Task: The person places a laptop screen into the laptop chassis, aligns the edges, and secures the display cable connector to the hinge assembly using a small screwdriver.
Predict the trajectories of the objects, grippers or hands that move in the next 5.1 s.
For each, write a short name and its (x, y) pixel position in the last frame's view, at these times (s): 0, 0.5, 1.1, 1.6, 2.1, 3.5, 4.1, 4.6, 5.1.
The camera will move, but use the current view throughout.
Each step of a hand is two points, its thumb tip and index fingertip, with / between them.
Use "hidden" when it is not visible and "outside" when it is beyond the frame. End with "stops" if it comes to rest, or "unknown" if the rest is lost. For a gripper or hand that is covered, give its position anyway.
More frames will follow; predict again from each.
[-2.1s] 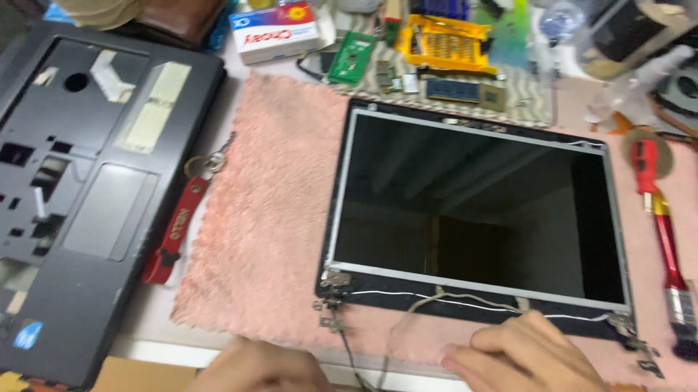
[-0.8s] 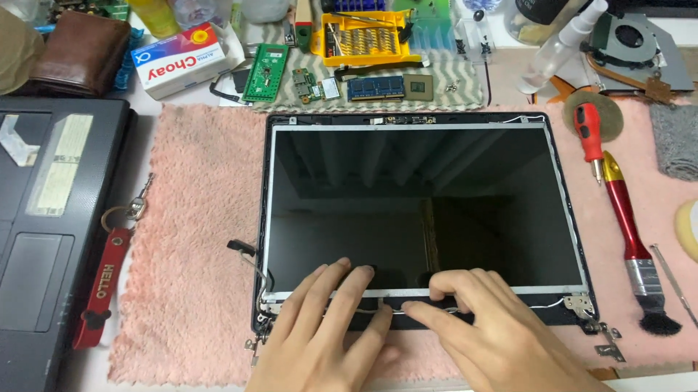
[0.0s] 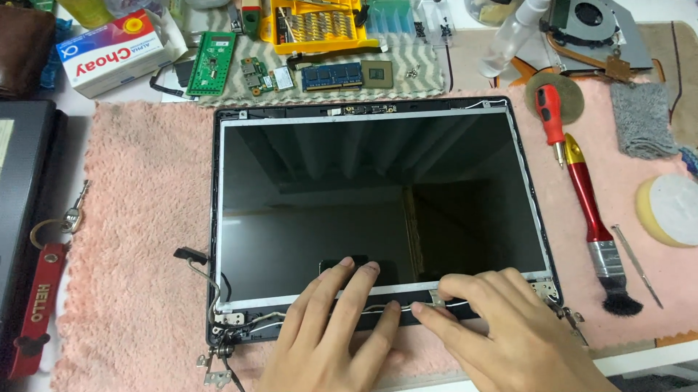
thin white antenna wire: (406, 308) (420, 305) (380, 309) (427, 306) (418, 305) (431, 309) (468, 308) (460, 308) (458, 311)
left hand: (398, 330)/(396, 305) (414, 337)/(411, 308) (417, 322)/(411, 304) (414, 308)/(413, 303) (390, 336)/(406, 300) (395, 335)/(399, 319) (428, 321)/(437, 306) (467, 365)/(439, 300) (472, 362)/(439, 300)
right hand: (440, 341)/(414, 305) (447, 322)/(436, 305) (449, 326)/(432, 310) (458, 331)/(434, 314) (461, 371)/(437, 311) (457, 316)/(455, 303) (497, 311)/(492, 300) (490, 308)/(479, 287) (475, 311)/(469, 301)

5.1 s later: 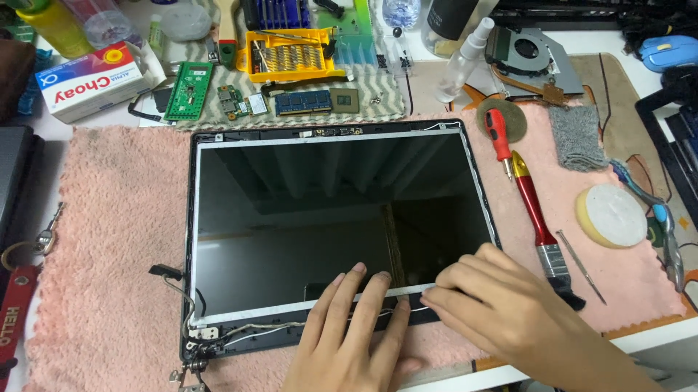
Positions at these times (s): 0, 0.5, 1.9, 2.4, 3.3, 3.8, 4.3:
thin white antenna wire: (417, 309) (429, 306) (429, 306) (429, 306) (429, 306) (429, 306) (349, 320)
left hand: (431, 357)/(404, 303) (428, 353)/(405, 304) (402, 321)/(407, 302) (416, 341)/(406, 311) (417, 351)/(403, 297) (411, 364)/(393, 301) (102, 368)/(100, 359)
right hand: (435, 310)/(429, 301) (525, 261)/(495, 249) (427, 123)/(446, 131) (432, 114)/(452, 124) (451, 177)/(449, 154) (476, 260)/(524, 265) (402, 309)/(412, 299)

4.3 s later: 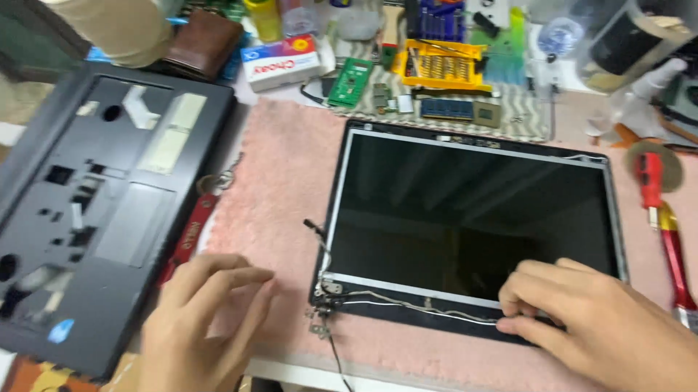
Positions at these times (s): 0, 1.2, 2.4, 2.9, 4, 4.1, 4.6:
gray display cable with black connector: (325, 267) (325, 257) (325, 243) (330, 271) (335, 275) (338, 280) (346, 310)
thin white antenna wire: (458, 317) (382, 302) (382, 304) (371, 304) (352, 303) stops
left hand: (269, 284)/(268, 278) (359, 321)/(355, 296) (377, 312)/(363, 314) (325, 290)/(313, 277) (331, 297)/(321, 297) (330, 301)/(317, 304) (335, 344)/(331, 338)
right hand: (505, 327)/(517, 320) (436, 334)/(410, 305) (430, 351)/(401, 304) outside/(395, 310) outside/(375, 305) outside/(375, 304) (406, 333)/(373, 306)

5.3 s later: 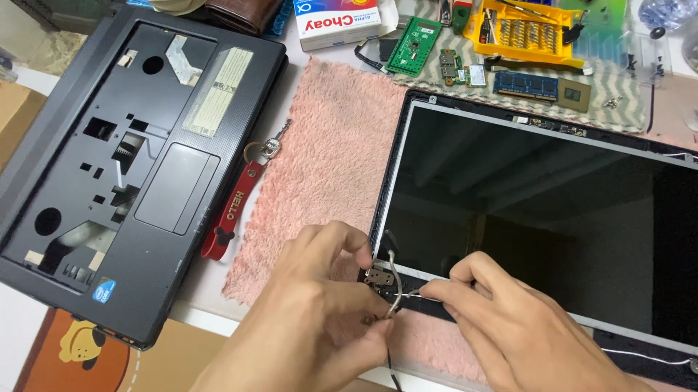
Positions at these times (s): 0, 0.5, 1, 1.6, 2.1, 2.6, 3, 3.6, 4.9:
gray display cable with black connector: (397, 296) (406, 314) (369, 267) (373, 250) (374, 262) (386, 257) (390, 256) (381, 258) (356, 270)
thin white antenna wire: (412, 296) (420, 295) (436, 302) (405, 295) (446, 303) (440, 303) (446, 303) (527, 322) (530, 321)
left hand: (393, 330)/(383, 328) (405, 339)/(391, 343) (368, 300)/(370, 298) (361, 268)/(355, 271) (357, 285)/(351, 284) (363, 266)/(360, 263) (363, 262)/(359, 261) (358, 268)/(362, 257) (347, 297)/(317, 290)
right hand: (456, 314)/(425, 293) (457, 313)/(428, 298) (452, 347)/(409, 293) (418, 345)/(402, 293) (443, 334)/(406, 300) (466, 353)/(408, 300) (446, 338)/(403, 303) (418, 325)/(397, 288) (432, 317)/(399, 286)

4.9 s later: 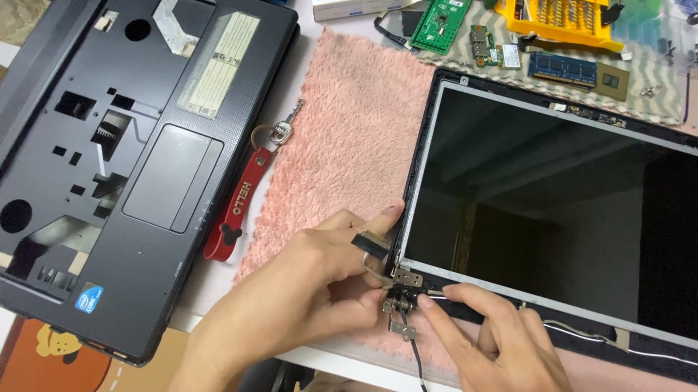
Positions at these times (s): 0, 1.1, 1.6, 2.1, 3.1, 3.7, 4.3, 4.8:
gray display cable with black connector: (382, 278) hidden hidden hidden (383, 267) (380, 276) (408, 297) (399, 276)
small silver screwdriver: hidden outside hidden hidden (488, 353) (484, 354) (488, 349) (493, 354)

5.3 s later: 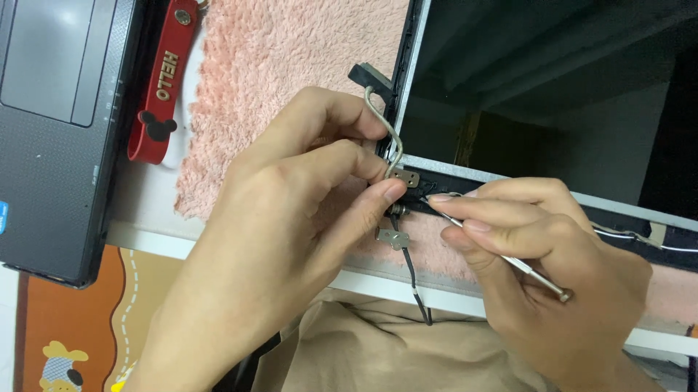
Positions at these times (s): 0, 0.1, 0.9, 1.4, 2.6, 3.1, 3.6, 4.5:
gray display cable with black connector: (397, 156) (397, 154) (398, 144) (398, 146) (388, 147) (385, 149) (387, 151) (374, 161)
small silver screwdriver: (499, 252) (498, 250) (495, 262) (494, 270) (487, 260) (488, 259) (482, 262) (485, 247)
left hand: (391, 182)/(375, 189) (391, 179)/(374, 188) (385, 156)/(377, 163) (383, 156)/(374, 168) (367, 162)/(368, 176) (370, 163)/(362, 183) (373, 166)/(361, 183) (377, 189)/(375, 197)
right hand: (452, 223)/(467, 235) (453, 218)/(466, 235) (446, 228)/(459, 235) (454, 216)/(453, 246) (444, 218)/(453, 242) (435, 225)/(457, 234) (427, 228)/(454, 237) (425, 211)/(459, 235)

